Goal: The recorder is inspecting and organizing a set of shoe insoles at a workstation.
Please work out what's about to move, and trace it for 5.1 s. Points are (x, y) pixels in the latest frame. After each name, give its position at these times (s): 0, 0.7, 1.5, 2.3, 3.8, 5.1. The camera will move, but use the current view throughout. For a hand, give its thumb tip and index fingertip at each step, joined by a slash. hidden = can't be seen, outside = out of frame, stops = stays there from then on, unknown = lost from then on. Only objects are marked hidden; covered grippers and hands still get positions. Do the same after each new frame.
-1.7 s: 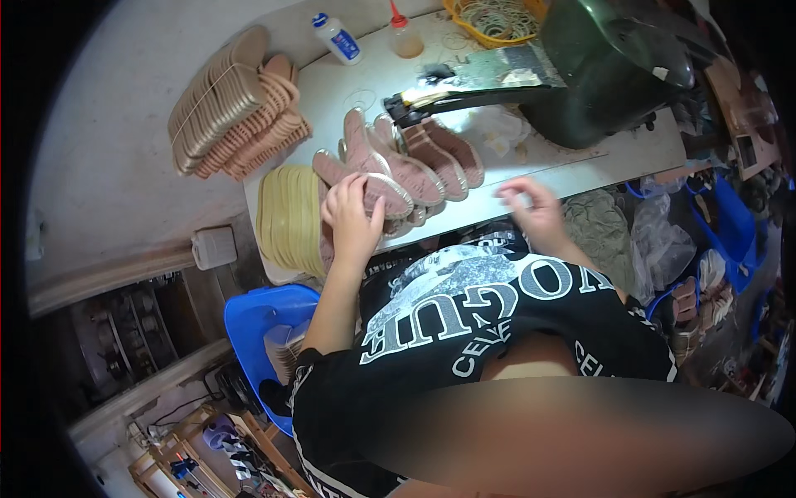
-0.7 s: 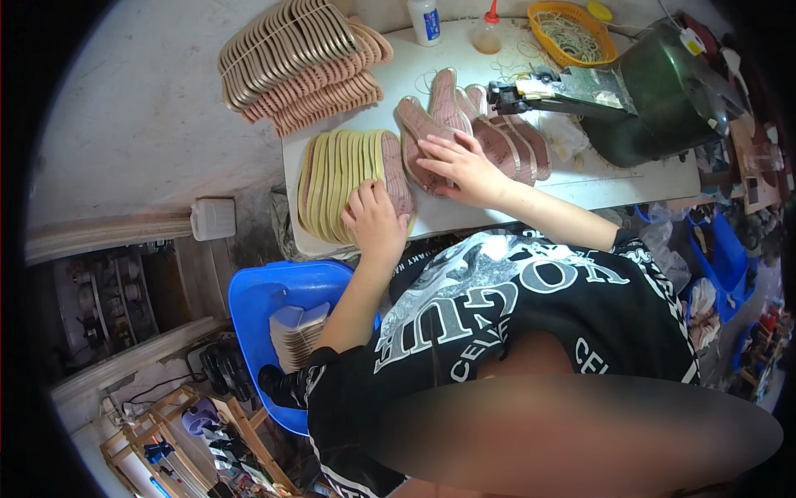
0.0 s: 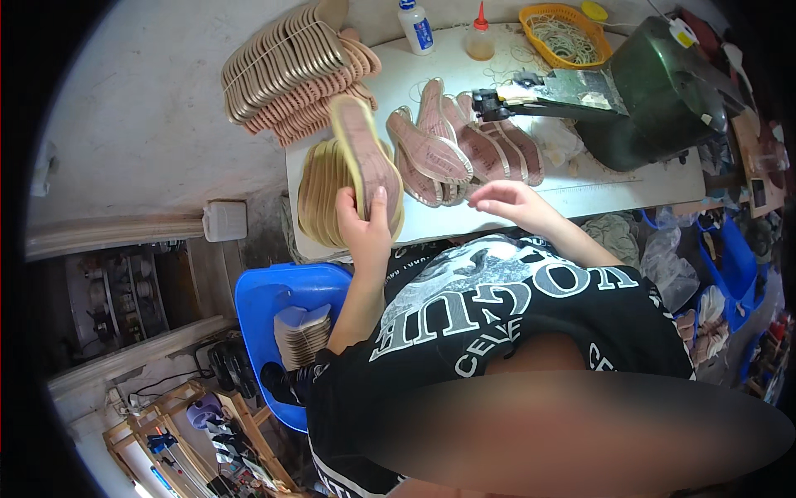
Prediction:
pink insole with yellow-gold edging: (368, 158) (475, 139) (481, 120) (503, 111) (486, 138) (503, 88)
left hand: (395, 191)/(378, 185) (467, 125)/(470, 108) (486, 88)/(479, 81) (498, 67)/(483, 73) (502, 103)/(477, 120) (497, 81)/(500, 52)
right hand: (480, 206)/(471, 200) (517, 125)/(479, 161) (502, 142)/(492, 147) (518, 145)/(503, 143) (516, 110)/(503, 115) (512, 104)/(493, 120)

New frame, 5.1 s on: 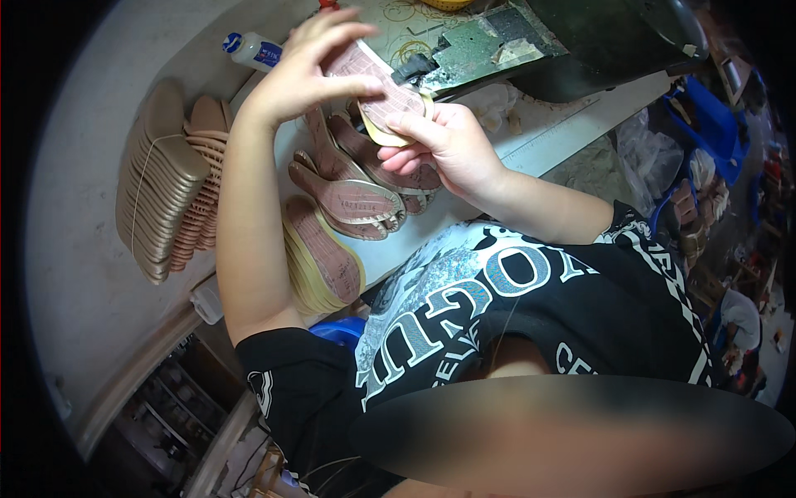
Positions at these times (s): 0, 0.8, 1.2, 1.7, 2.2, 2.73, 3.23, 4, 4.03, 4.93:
pink insole with yellow-gold edging: (379, 90) (349, 148) (380, 183) (435, 138) (362, 158) (336, 211) (348, 207) (352, 184) (356, 183) (405, 144)
left hand: (369, 81)/(356, 40) (385, 103)/(365, 117) (390, 101)/(370, 133) (388, 87)/(367, 136) (310, 97)/(331, 111) (326, 222)/(305, 195) (359, 226)/(335, 208) (359, 193)/(331, 176) (363, 192)/(335, 174) (360, 98)/(344, 102)
right hand: (397, 116)/(386, 142) (405, 96)/(389, 117) (404, 97)/(394, 112) (472, 159)/(458, 162) (397, 205)/(398, 202) (382, 237)/(386, 215) (411, 230)/(414, 217) (396, 205)/(400, 188) (401, 202)/(407, 189) (445, 191)/(425, 181)

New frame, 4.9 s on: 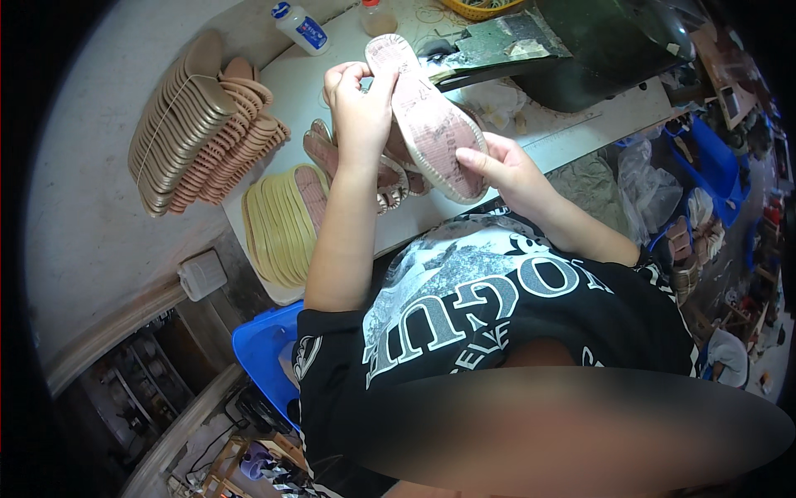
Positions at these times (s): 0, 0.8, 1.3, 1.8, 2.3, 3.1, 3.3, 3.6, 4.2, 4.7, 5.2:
pink insole with yellow-gold edging: (428, 120) (344, 160) (331, 177) (348, 157) (368, 149) (415, 91) (371, 137) (373, 165) stops
pink insole with yellow-gold edging: (312, 199) (312, 199) (312, 199) (312, 199) (312, 199) (312, 199) (312, 199) (312, 199) (277, 217) (379, 190) (400, 147)
left hand: (395, 70)/(379, 73) (302, 127)/(321, 107) (345, 173)/(341, 154) (367, 168)/(370, 163) (381, 151)/(381, 152) (387, 44)/(369, 59) (319, 104)/(309, 111) (347, 242)/(309, 221) (327, 228)/(293, 218) (365, 153)/(371, 135) (400, 148)/(383, 127)
right hand: (462, 158)/(443, 151) (409, 213)/(413, 201) (406, 188)/(406, 166) (417, 168)/(425, 163) (438, 176)/(447, 169) (439, 104)/(429, 112) (401, 141)/(389, 146) (424, 209)/(448, 195) (413, 222)/(408, 209) (421, 154)/(398, 178) (418, 172)/(423, 178)

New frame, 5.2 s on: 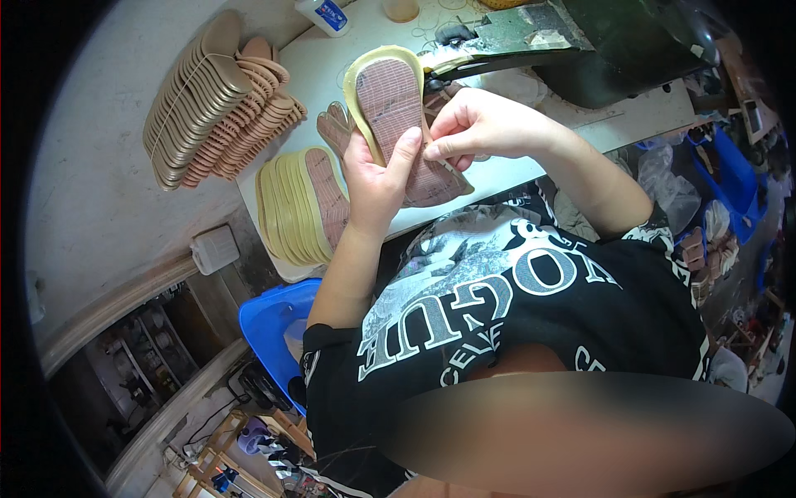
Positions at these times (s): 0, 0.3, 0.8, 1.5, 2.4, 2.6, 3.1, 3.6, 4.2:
pink insole with yellow-gold edging: (404, 131) (401, 112) (439, 70) (427, 49) (401, 73) (401, 87) (443, 123) (446, 97) (437, 71)
left hand: (414, 133)/(398, 111) (394, 79)/(385, 72) (421, 35)/(404, 34) (428, 32)/(395, 8) (418, 61)/(394, 63) (415, 61)/(383, 66) (434, 62)/(420, 100) (426, 68)/(409, 91) (395, 31)/(381, 63)
right hand: (431, 158)/(437, 164) (437, 158)/(426, 156) (468, 108)/(452, 103) (445, 99)/(430, 106) (441, 61)/(423, 74) (440, 57)/(426, 69) (444, 107)/(437, 106) (462, 104)/(456, 108) (456, 106)/(438, 118)

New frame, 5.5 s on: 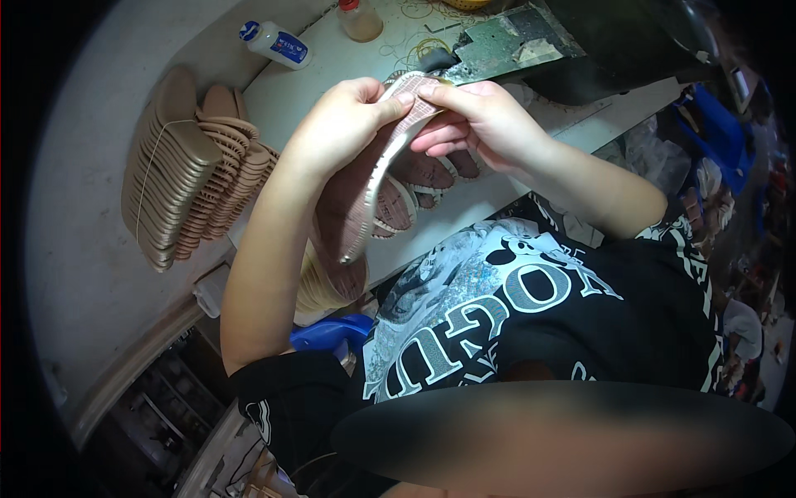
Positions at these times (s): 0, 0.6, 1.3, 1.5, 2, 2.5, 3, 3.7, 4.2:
pink insole with yellow-gold edging: (371, 162) (470, 163) (412, 121) (375, 176) (357, 194) stops
pink insole with yellow-gold edging: (342, 274) (342, 274) (342, 274) (342, 274) (308, 242) (304, 237) (369, 230) (386, 138) (393, 113)
left hand: (407, 100)/(395, 115) (416, 96)/(399, 139) (342, 60)/(349, 100) (303, 179)/(296, 172) (349, 265)/(331, 246) (387, 254)/(331, 262) (373, 191)/(350, 164) (364, 80)/(344, 81) (366, 54)/(339, 66)
right hand: (431, 85)/(412, 109) (454, 111)/(445, 131) (443, 114)/(428, 130) (404, 174)/(392, 172) (399, 231)/(387, 223) (352, 233)/(341, 223) (395, 213)/(396, 222) (421, 154)/(408, 150) (429, 147)/(415, 151)

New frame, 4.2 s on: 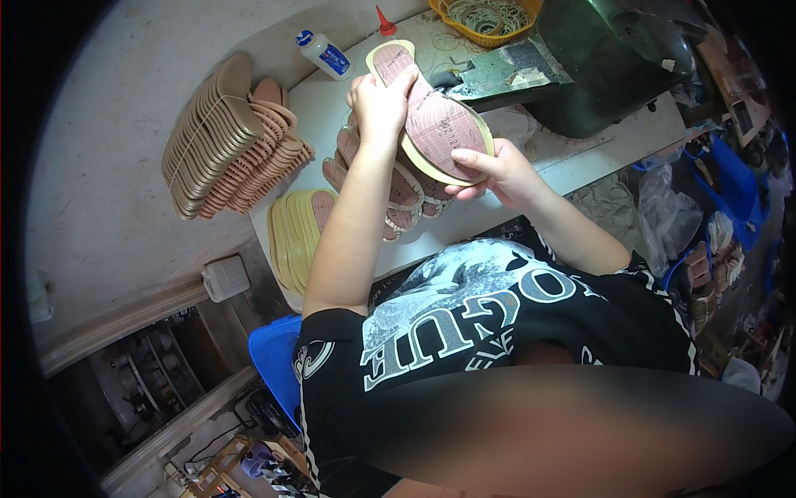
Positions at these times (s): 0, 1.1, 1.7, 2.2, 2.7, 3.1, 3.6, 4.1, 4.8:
pink insole with yellow-gold edging: (430, 118) (404, 109) (387, 132) (419, 175) (434, 152) (428, 132) (411, 93) (414, 96) (380, 135)
left hand: (413, 71)/(386, 80) (413, 103)/(402, 100) (405, 106)/(395, 107) (428, 108)/(418, 133) (425, 108)/(399, 130) (409, 89)/(393, 114) (410, 84)/(404, 53) (424, 106)/(413, 96) (426, 112)/(408, 123)
right hand: (457, 156)/(444, 161) (442, 114)/(422, 123) (439, 100)/(422, 112) (439, 127)/(430, 130) (437, 118)/(433, 128) (460, 164)/(450, 168) (435, 111)/(424, 119) (440, 122)/(424, 123) (453, 105)/(433, 114)

